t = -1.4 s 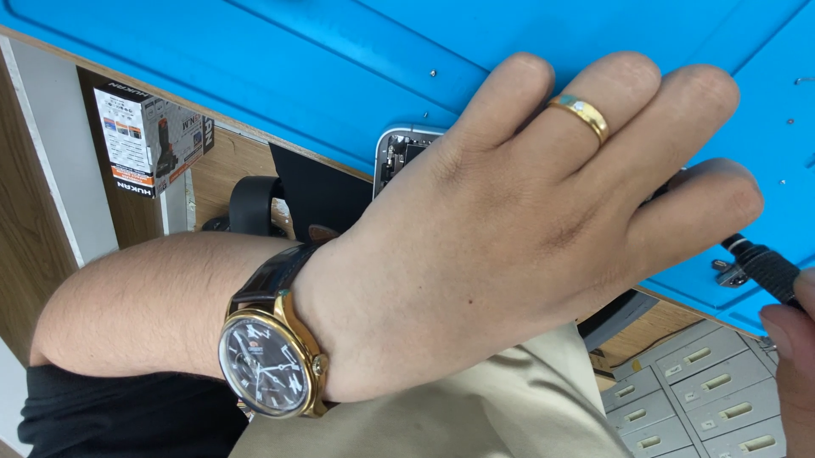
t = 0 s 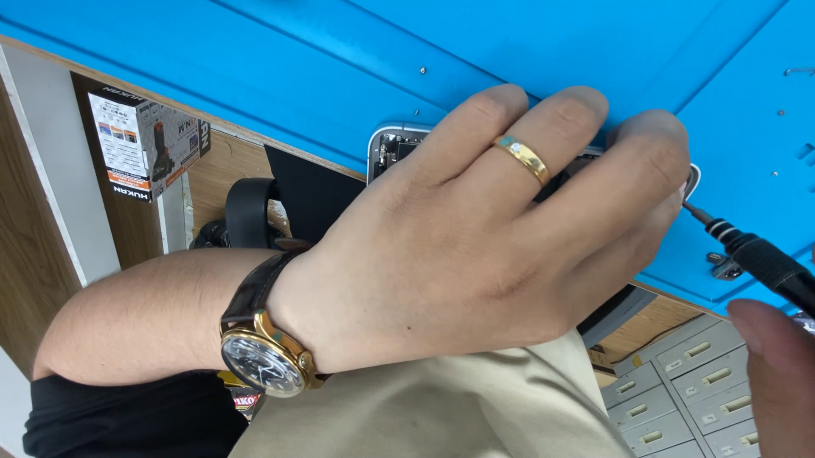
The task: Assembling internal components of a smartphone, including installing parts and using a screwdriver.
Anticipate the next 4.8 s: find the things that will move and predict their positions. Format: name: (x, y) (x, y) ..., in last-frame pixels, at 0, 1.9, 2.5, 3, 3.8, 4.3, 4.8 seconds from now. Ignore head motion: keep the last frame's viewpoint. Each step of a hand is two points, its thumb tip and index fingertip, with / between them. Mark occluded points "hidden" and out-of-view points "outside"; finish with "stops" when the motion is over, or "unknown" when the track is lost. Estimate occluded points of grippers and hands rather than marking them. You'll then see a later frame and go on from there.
open silver smartphone chassis: (535, 184) (556, 211) (537, 266) (539, 260) (543, 249) (533, 192) outside
black precision screwdriver: (762, 260) outside (791, 407) (796, 400) (805, 383) hidden hidden
left hand: (678, 195)/(647, 159) (688, 325)/(688, 265) (643, 295)/(667, 237) (642, 297)/(660, 236) (656, 321)/(656, 236) (684, 280)/(712, 206) outside/(798, 441)
right hand: (734, 312)/(742, 308) (718, 309)/(733, 236) (683, 339)/(676, 304) (676, 331)/(676, 335) (675, 310)/(679, 332) unknown

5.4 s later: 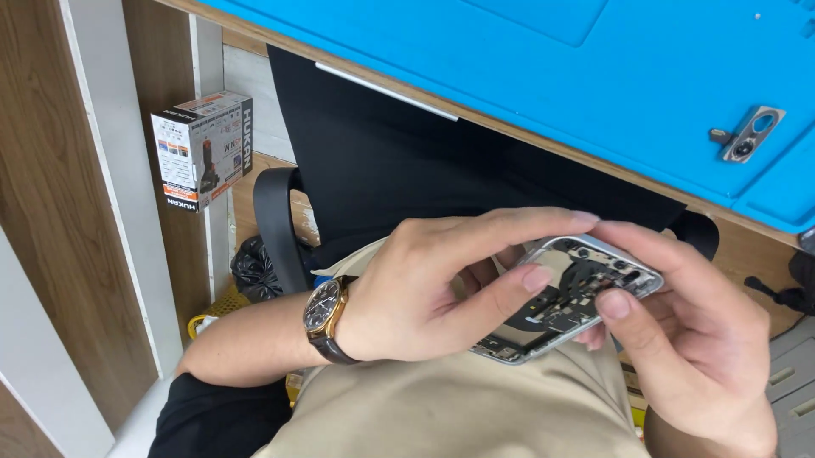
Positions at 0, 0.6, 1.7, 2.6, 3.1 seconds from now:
open silver smartphone chassis: (564, 299) (527, 297) (516, 296) stops
left hand: (538, 270)/(578, 219) (517, 252)/(542, 228) (498, 262)/(519, 241) stops
right hand: (605, 298)/(605, 227) (555, 288)/(554, 233) (526, 290)/(536, 246) (522, 293)/(533, 255) (525, 294)/(535, 253)

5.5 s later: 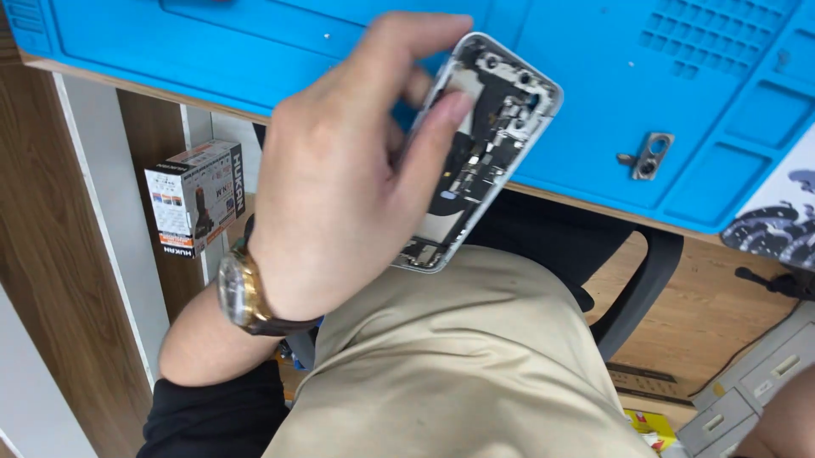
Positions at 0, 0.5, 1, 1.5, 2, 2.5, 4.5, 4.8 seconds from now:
open silver smartphone chassis: (467, 153) (428, 94) (414, 75) (404, 92) (401, 95) (402, 94) (410, 79) (406, 89)
black precision screwdriver: hidden hidden (655, 119) (623, 112) (626, 113) (636, 121) (657, 146) (640, 159)
left hand: (452, 97)/(456, 39) (410, 43)/outside (399, 61)/(399, 0) (404, 77)/(388, 20) (401, 78)/(385, 21) (395, 81)/(388, 20) (410, 61)/(405, 65) (408, 68)/(403, 63)

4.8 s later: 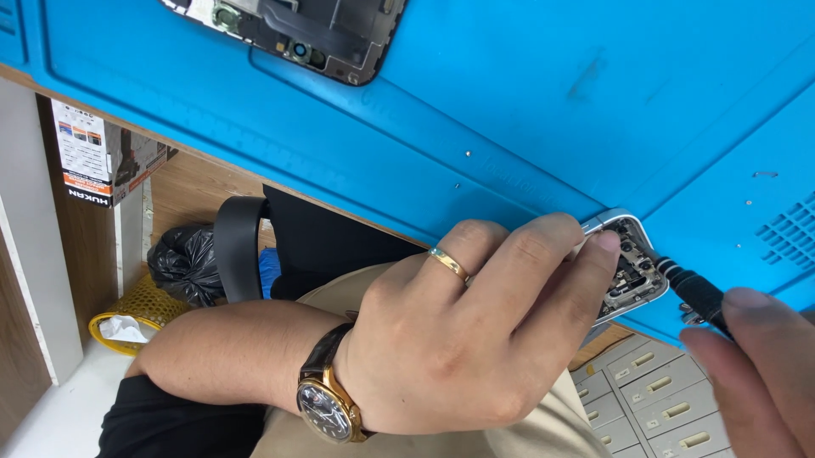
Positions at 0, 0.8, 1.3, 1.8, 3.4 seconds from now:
open silver smartphone chassis: (604, 282) (601, 285) (615, 284) (626, 284) (617, 294)
black precision screwdriver: (703, 298) (705, 282) (706, 288) (720, 311) (696, 283)
left hand: (609, 255)/(603, 246) (604, 256)/(603, 250) (620, 252)/(624, 245) (620, 253)/(632, 251) (617, 266)/(617, 234)
right hand: (695, 396)/(703, 304) (701, 357)/(692, 311) (708, 350)/(727, 274) (689, 332)/(717, 275) (710, 344)/(711, 316)

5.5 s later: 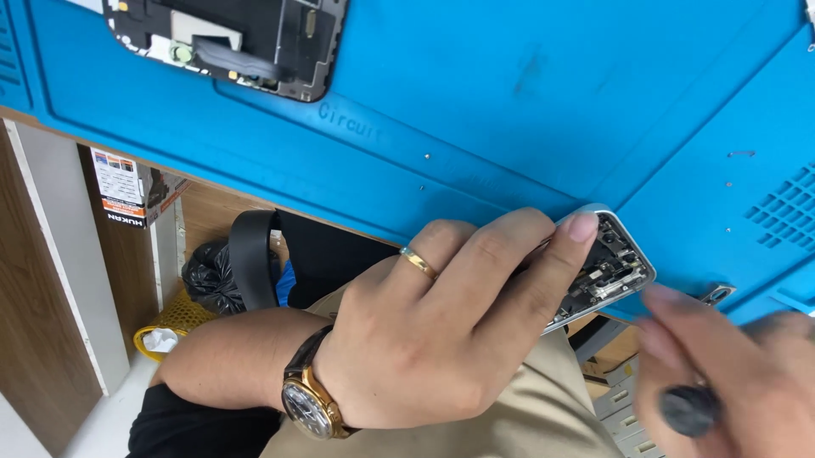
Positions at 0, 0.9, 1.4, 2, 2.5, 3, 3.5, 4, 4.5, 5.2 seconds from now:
open silver smartphone chassis: (586, 274) (589, 280) (595, 284) (557, 258) (536, 259) (630, 406) outside outside outside outside
black precision screwdriver: (689, 410) (598, 355) (671, 354) (645, 338) (734, 335) outside outside outside outside outside
left hand: (572, 251)/(584, 215) (592, 250)/(616, 234) (590, 260)/(600, 240) (573, 251)/(559, 227) (541, 272)/(588, 241) (581, 389)/(590, 313) outside/(643, 444) outside outside outside/(649, 431)
right hand: (652, 324)/(655, 297) (611, 326)/(615, 247) (622, 277)/(662, 238) (599, 207)/(588, 212) (675, 271)/(658, 245) (693, 411)/(753, 328) (634, 446)/(676, 391) (629, 457)/(654, 417) (631, 452)/(645, 412) (613, 441)/(662, 379)

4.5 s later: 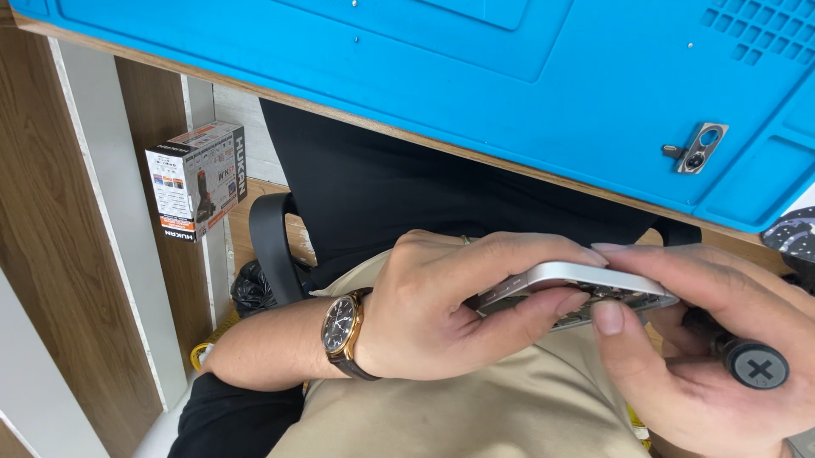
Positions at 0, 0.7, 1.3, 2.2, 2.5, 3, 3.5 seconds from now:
open silver smartphone chassis: (573, 293) (568, 288) (566, 280) (570, 284) (581, 283) (575, 274) (573, 267)
black precision screwdriver: (741, 355) (724, 322) (726, 317) (721, 307) (707, 327) (709, 319) (706, 308)
left hand: (567, 297)/(582, 255) (553, 281)/(578, 213) (549, 276)/(573, 212) (558, 288)/(572, 196) (555, 288)/(580, 192) (549, 288)/(565, 191) (546, 273)/(550, 157)
right hand: (596, 289)/(609, 247) (581, 290)/(624, 211) (578, 291)/(606, 213) (581, 283)/(610, 205) (572, 299)/(620, 198) (569, 291)/(608, 225) (572, 275)/(609, 194)

